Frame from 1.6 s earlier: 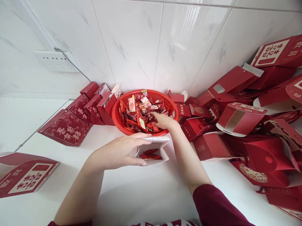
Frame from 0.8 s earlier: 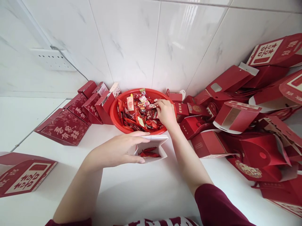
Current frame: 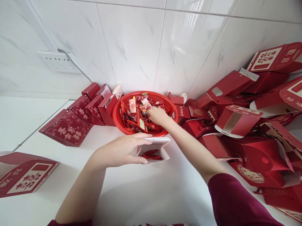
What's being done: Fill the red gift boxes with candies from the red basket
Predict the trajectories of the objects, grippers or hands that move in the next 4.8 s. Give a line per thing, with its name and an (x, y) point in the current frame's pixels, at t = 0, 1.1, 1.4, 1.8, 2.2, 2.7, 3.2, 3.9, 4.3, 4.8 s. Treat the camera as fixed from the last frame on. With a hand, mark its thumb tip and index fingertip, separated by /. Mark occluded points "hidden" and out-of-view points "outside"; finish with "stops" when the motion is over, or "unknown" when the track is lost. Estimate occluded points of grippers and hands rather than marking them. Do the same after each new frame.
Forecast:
plain red gift box with white lining: (153, 151) (154, 151) (155, 151) (154, 156) (155, 154) (155, 154) (154, 152) (161, 163) (161, 163) (156, 153)
pink-edged red snack packet: (147, 110) (157, 108) (161, 118) (169, 133) (159, 151) (155, 151) hidden hidden hidden hidden
left hand: (151, 164)/(165, 140) (152, 162)/(165, 142) (152, 163)/(164, 142) (153, 169)/(165, 146) (151, 167)/(159, 149) (151, 167)/(162, 146) (152, 162)/(162, 147) (156, 159)/(160, 148) outside (149, 150)/(146, 122)
right hand: (149, 116)/(148, 117) (154, 114)/(152, 109) (158, 125)/(158, 120) (169, 146)/(169, 137) (164, 154)/(159, 150) (165, 143)/(160, 146) (162, 145)/(154, 149) (205, 188)/(207, 181) outside (168, 153)/(171, 120)

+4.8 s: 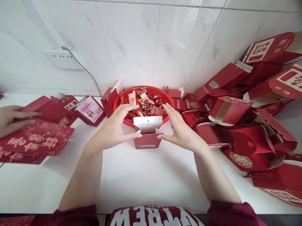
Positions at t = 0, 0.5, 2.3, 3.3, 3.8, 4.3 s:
plain red gift box with white lining: (148, 135) (148, 141) (105, 81) (105, 85) stops
red gift box with couple illustration: hidden hidden hidden hidden (161, 159) (150, 141)
left hand: (142, 133)/(140, 109) (138, 133)/(145, 131) (110, 73)/(106, 67) (142, 134)/(146, 128) (134, 123)/(139, 114) (144, 130)/(149, 132)
right hand: (159, 137)/(162, 107) (157, 135)/(154, 134) (179, 118)/(174, 119) unknown

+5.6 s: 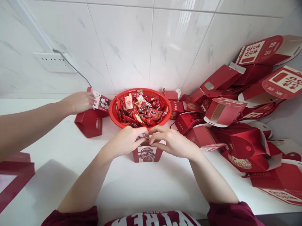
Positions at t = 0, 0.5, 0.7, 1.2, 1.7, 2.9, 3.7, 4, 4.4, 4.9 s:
red gift box with couple illustration: (147, 151) (150, 152) (149, 152) (140, 150) (139, 148) (138, 147) (141, 148) stops
long pink and white candy packet: hidden hidden (139, 98) (139, 98) (139, 98) (144, 98) (157, 114) (143, 131) (142, 141) (144, 139)
left hand: (147, 138)/(146, 142) (147, 143)/(148, 139) (140, 140)/(146, 139) (130, 145)/(145, 134) (131, 150)/(145, 134) (128, 147)/(143, 133) (135, 149)/(147, 135) (138, 149)/(148, 135) (135, 148)/(148, 134) (136, 148)/(147, 138)
right hand: (153, 143)/(150, 145) (161, 141)/(150, 140) (162, 143)/(148, 139) (154, 133)/(147, 134) (142, 102)/(143, 101) (139, 103)/(141, 104) (156, 112)/(152, 114) (148, 132)/(144, 134) (152, 138)/(152, 143) (146, 136)/(150, 140)

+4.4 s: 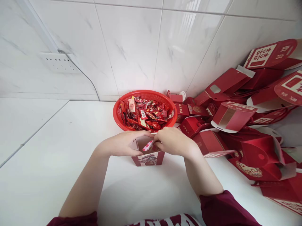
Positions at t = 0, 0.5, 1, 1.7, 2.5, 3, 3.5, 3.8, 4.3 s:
long pink and white candy packet: (149, 146) (151, 143) (156, 141) (157, 146) stops
red packet with cream stripes: (143, 123) (143, 123) (143, 123) (143, 123) (135, 119) (139, 115) stops
dark red and white candy packet: hidden hidden hidden hidden hidden hidden (148, 111) (148, 110) (153, 117)
right hand: (160, 142)/(159, 147) (154, 140)/(158, 145) (160, 133)/(159, 140) (152, 117)/(144, 117) (145, 119)/(145, 124) (149, 130)/(146, 126) (150, 113)/(150, 111) (150, 112)/(151, 111) (157, 121)/(155, 118)

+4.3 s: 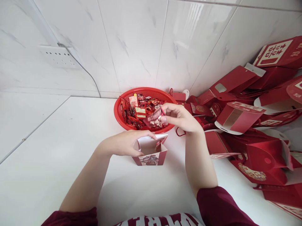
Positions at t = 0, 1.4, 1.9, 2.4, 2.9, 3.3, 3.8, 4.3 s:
small pink and white candy packet: hidden (159, 116) (162, 145) hidden hidden hidden hidden hidden
long orange-red snack packet: hidden hidden hidden hidden (144, 124) (144, 124) (154, 98) (156, 99)
left hand: (144, 155)/(157, 142) (150, 162)/(160, 152) (149, 159)/(157, 151) (139, 150)/(151, 139) (144, 152)/(154, 142) (145, 152)/(155, 140) (144, 151)/(153, 141) (143, 150)/(153, 141)
right hand: (159, 120)/(157, 117) (160, 117)/(159, 116) (162, 146)/(157, 148) (172, 116)/(174, 124) (156, 126)/(151, 122) (152, 133)/(151, 127) (147, 113)/(150, 113) (155, 108)/(156, 99)

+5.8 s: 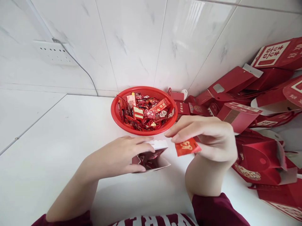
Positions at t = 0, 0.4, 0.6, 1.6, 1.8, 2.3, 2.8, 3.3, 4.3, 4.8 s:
red gift box with couple illustration: (152, 158) (154, 174) (155, 177) (140, 172) (139, 173) (125, 172) (79, 109) (105, 97) (109, 92) (110, 93)
small orange-red candy packet: (187, 147) (196, 147) (185, 123) hidden hidden hidden hidden hidden hidden hidden
left hand: (148, 169)/(155, 156) (147, 174)/(163, 163) (147, 166)/(164, 164) (134, 158)/(138, 151) (134, 166)/(136, 152) (116, 161)/(119, 159) (69, 103)/(69, 105) (102, 92)/(101, 95) (110, 87)/(104, 84) (150, 124)/(156, 114)
right hand: (188, 147)/(176, 143) (197, 151)/(187, 142) (182, 129)/(175, 120) (154, 161)/(142, 161) (148, 171)/(143, 167) (144, 172)/(136, 167) (141, 167)/(136, 170) (141, 165)/(136, 168) (140, 165)/(135, 167) (149, 155)/(142, 157)

